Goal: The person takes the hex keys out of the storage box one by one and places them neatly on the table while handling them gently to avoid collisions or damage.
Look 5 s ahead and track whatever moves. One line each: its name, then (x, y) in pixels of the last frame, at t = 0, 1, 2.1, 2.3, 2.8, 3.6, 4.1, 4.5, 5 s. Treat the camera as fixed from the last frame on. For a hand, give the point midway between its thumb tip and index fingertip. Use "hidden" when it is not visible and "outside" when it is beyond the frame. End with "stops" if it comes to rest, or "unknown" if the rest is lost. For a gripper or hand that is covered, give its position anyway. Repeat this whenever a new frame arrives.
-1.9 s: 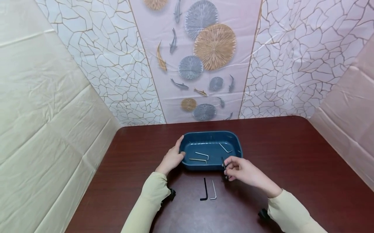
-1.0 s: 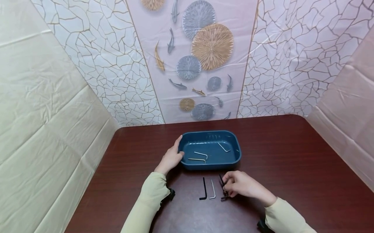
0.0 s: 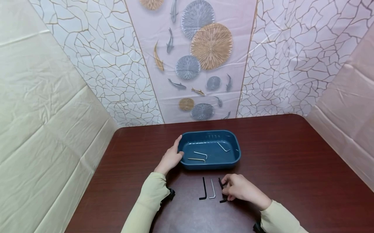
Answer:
right hand: (226, 188) (225, 187) (225, 178) (224, 167) (217, 153) (205, 150) (205, 150) (206, 152) (203, 154)

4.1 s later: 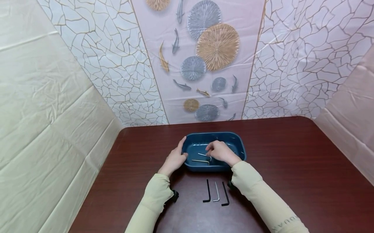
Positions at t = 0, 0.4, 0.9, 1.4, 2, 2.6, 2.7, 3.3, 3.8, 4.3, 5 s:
silver hex key: (205, 155) (205, 155) (204, 155) (204, 156) (204, 155) (206, 151) (207, 150) (214, 148) (222, 150) (229, 155) (239, 167)
right hand: (210, 152) (210, 154) (208, 155) (211, 157) (210, 155) (209, 150) (210, 149) (215, 147) (224, 149) (231, 151) (238, 163)

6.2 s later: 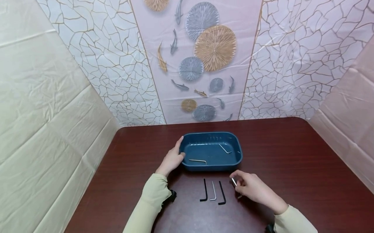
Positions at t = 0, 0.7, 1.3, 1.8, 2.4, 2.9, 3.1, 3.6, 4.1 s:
silver hex key: (236, 186) (235, 189) (234, 191) (234, 192) stops
right hand: (236, 182) (236, 186) (235, 186) (235, 186) (235, 183) (239, 167) (234, 164) (218, 155) (207, 155)

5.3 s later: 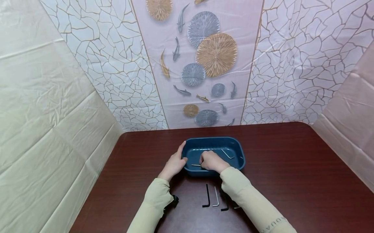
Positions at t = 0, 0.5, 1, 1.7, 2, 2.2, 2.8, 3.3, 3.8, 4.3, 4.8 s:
gold hex key: (200, 165) (200, 165) (200, 165) (200, 158) (202, 154) (204, 153) (210, 152) (222, 153) (240, 154) (254, 162) (255, 176)
right hand: (206, 165) (203, 167) (204, 168) (202, 158) (202, 153) (204, 150) (210, 148) (223, 148) (240, 149) (254, 157) (255, 171)

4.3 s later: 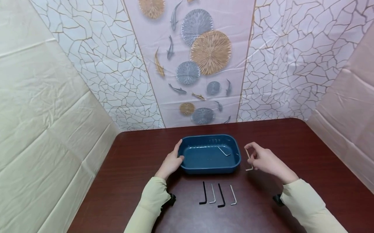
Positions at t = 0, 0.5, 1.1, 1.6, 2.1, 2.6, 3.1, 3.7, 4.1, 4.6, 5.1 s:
gold hex key: (250, 159) (251, 173) (250, 185) (249, 188) (247, 190) (246, 191) stops
right hand: (249, 154) (251, 168) (250, 180) (249, 183) (246, 184) (245, 185) (245, 185) (244, 181) (246, 158) (232, 143) (223, 141)

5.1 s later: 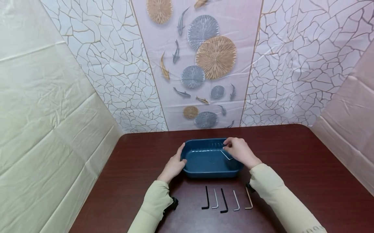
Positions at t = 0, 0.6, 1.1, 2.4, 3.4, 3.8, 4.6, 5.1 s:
silver hex key: (226, 156) (224, 155) (223, 154) (218, 160) (215, 161) (213, 160) (226, 156) (248, 154)
right hand: (227, 145) (223, 151) (227, 155) (222, 162) (220, 163) (213, 163) (225, 153) (248, 150)

